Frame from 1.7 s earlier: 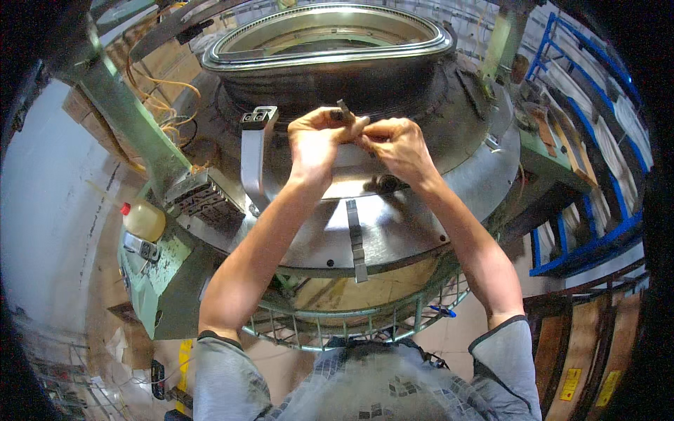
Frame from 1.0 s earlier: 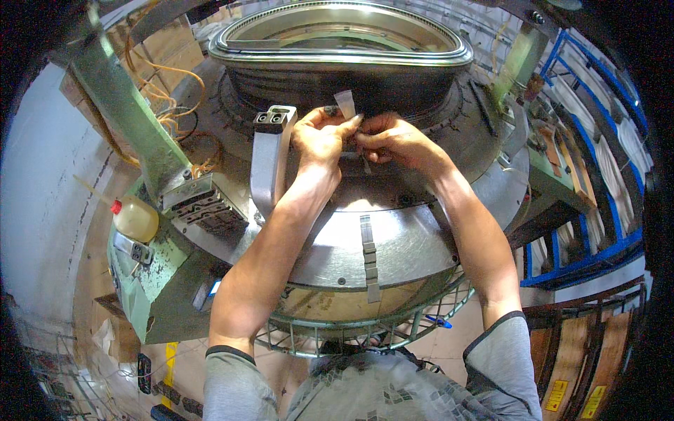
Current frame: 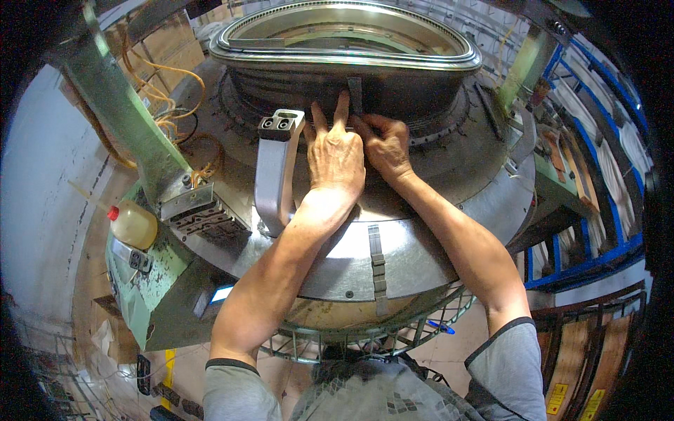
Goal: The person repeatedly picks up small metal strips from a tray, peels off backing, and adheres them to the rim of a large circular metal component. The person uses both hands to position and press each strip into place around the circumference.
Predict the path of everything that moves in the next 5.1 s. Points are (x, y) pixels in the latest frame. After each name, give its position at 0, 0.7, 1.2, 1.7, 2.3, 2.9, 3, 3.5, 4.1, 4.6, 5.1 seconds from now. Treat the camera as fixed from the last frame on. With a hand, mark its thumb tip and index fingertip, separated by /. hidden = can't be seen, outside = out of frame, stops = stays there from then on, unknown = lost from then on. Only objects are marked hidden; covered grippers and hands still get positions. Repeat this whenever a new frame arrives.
left hand: (351, 155)/(348, 134) (348, 154)/(349, 138) (348, 154)/(349, 139) (351, 153)/(350, 137) (348, 152)/(350, 138) (347, 151)/(351, 140) (351, 151)/(353, 138) (347, 151)/(350, 145) stops

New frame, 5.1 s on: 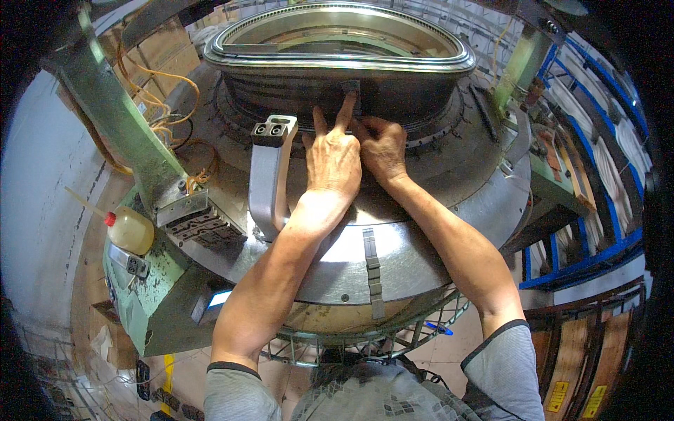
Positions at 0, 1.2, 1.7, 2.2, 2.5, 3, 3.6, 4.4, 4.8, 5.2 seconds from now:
strip-like bunch of metal needles: (356, 112) (357, 111) (358, 112) (358, 112) (357, 112) (350, 114) (346, 114) (340, 117) (340, 118) (342, 113)
left hand: (343, 153)/(345, 151) (345, 152)/(345, 150) (343, 150)/(346, 143) (347, 147)/(348, 143) (344, 139)/(349, 126) (334, 143)/(331, 149) (327, 148)/(326, 146) (315, 134)/(342, 99) (316, 130)/(337, 88) (318, 133)/(323, 118)
right hand: (352, 122)/(355, 127) (350, 120)/(358, 128) (356, 127)/(357, 126) (357, 130)/(357, 124) (355, 129)/(359, 127) (347, 130)/(350, 134) (338, 138)/(336, 138) (337, 137)/(338, 140) stops

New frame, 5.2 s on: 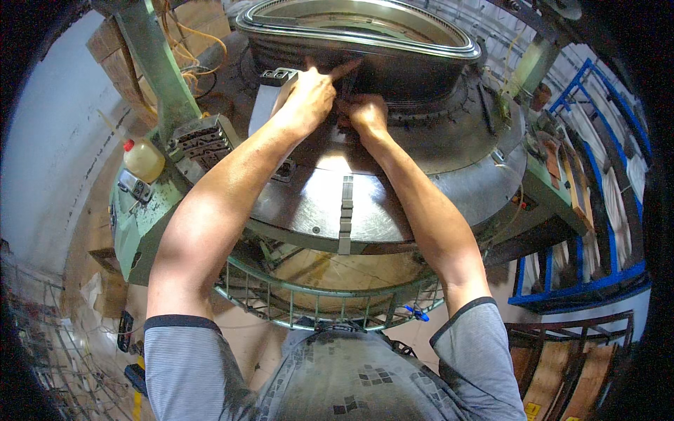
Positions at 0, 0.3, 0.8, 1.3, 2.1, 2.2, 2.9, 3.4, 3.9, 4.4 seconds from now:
strip-like bunch of metal needles: (345, 215) (345, 215) (345, 215) (345, 215) (345, 215) (345, 215) (345, 215) (345, 215) (345, 215) (328, 286)
left hand: (324, 98)/(330, 87) (307, 112)/(322, 104) (318, 105)/(316, 99) (317, 98)/(314, 91) (323, 121)/(327, 114) (323, 121)/(327, 115) (324, 123)/(326, 119) (328, 126)/(330, 121) (317, 208)/(314, 195) (329, 297)/(321, 270)
right hand: (338, 103)/(342, 108) (341, 104)/(343, 111) (347, 100)/(351, 98) (350, 83)/(367, 89) (354, 63)/(351, 77) (352, 66)/(349, 74) (352, 70)/(347, 64) (392, 88)/(386, 91) (336, 250)/(357, 250) (345, 308)/(354, 304)

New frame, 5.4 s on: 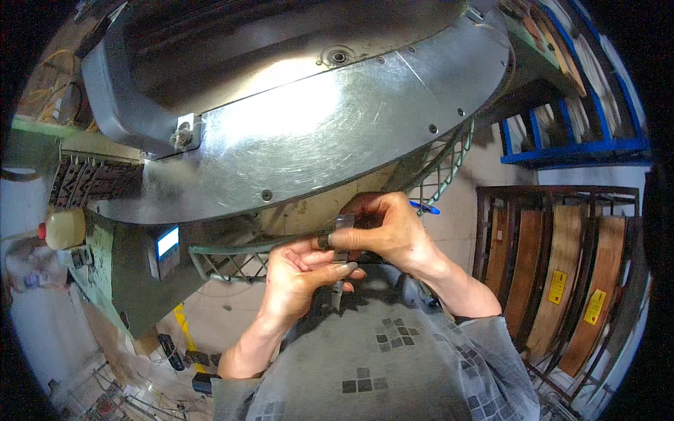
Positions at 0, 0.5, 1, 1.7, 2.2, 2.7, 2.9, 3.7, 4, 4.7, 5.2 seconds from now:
strip-like bunch of metal needles: (340, 261) (358, 265) (356, 262) (329, 245) (350, 258) (384, 263) (386, 264) (380, 238) (366, 232) (311, 13) outside
left hand: (347, 266)/(346, 244) (358, 275)/(360, 257) (356, 275)/(357, 255) (335, 245)/(331, 223) (358, 262)/(353, 236) (393, 273)/(394, 251) (395, 273)/(396, 251) (382, 252)/(385, 230) (366, 240)/(371, 218) (318, 1)/outside outside
right hand: (340, 227)/(338, 224) (351, 239)/(355, 237) (351, 227)/(355, 230) (312, 223)/(305, 210) (344, 217)/(336, 217) (388, 231)/(382, 224) (392, 231)/(383, 224) (425, 200)/(385, 217) (405, 217)/(382, 207) (318, 43)/(332, 42) (280, 4)/(275, 11)

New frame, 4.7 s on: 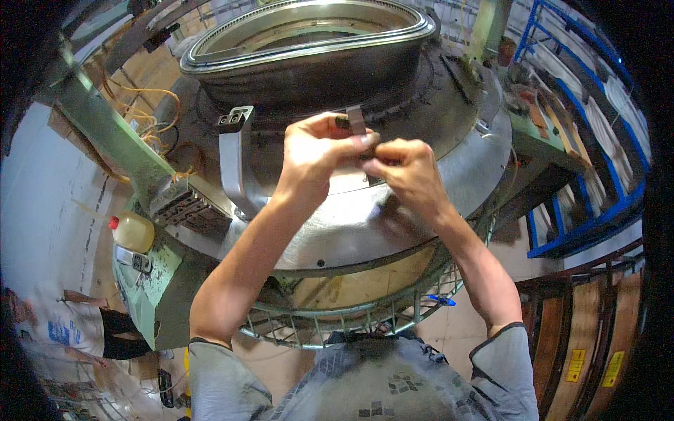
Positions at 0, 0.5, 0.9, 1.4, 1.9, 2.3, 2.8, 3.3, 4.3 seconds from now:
strip-like bunch of metal needles: (362, 143) (338, 119) (337, 102) (330, 89) stops
left hand: (366, 142)/(361, 130) (337, 118)/(334, 110) (331, 103)/(334, 98) (318, 113)/(324, 110) (320, 114)/(322, 113) (317, 120)/(324, 112) (319, 115)/(323, 113) (321, 113)/(323, 114) (317, 122)/(321, 120)
right hand: (365, 167)/(374, 165) (343, 130)/(339, 133) (337, 110)/(332, 108) (338, 109)/(336, 104) stops

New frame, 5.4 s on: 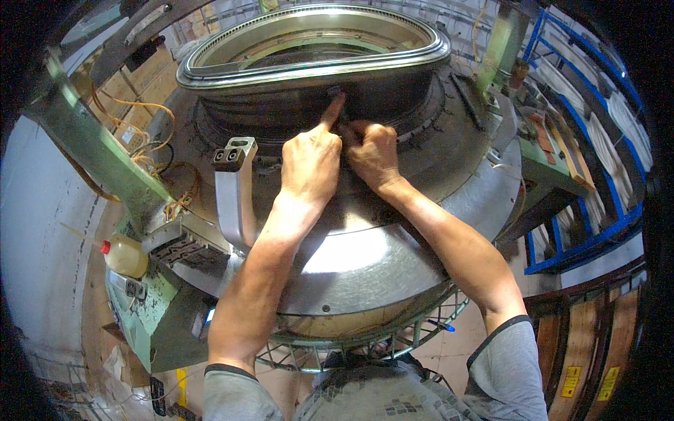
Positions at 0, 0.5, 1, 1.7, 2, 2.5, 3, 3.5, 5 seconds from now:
strip-like bunch of metal needles: (342, 116) (337, 121) (339, 121) (332, 115) (323, 117) (322, 123) (333, 137) (333, 136) (305, 307)
blue air blow gun: (442, 326) (442, 326) (442, 326) (442, 326) (442, 326) (442, 326) (442, 326) (442, 326) (398, 143)
left hand: (326, 146)/(329, 144) (317, 147)/(315, 152) (322, 136)/(317, 146) (302, 141)/(310, 129) (309, 126)/(315, 112) (318, 125)/(318, 113) (338, 136)/(334, 129) (334, 130)/(329, 125) (315, 309)/(282, 278)
right hand: (343, 134)/(349, 134) (343, 153)/(341, 149) (349, 149)/(349, 148) (327, 104)/(355, 108) (336, 102)/(324, 100) (333, 116)/(324, 115) (341, 154)/(338, 148) (364, 154)/(365, 147) (400, 170)/(417, 168)

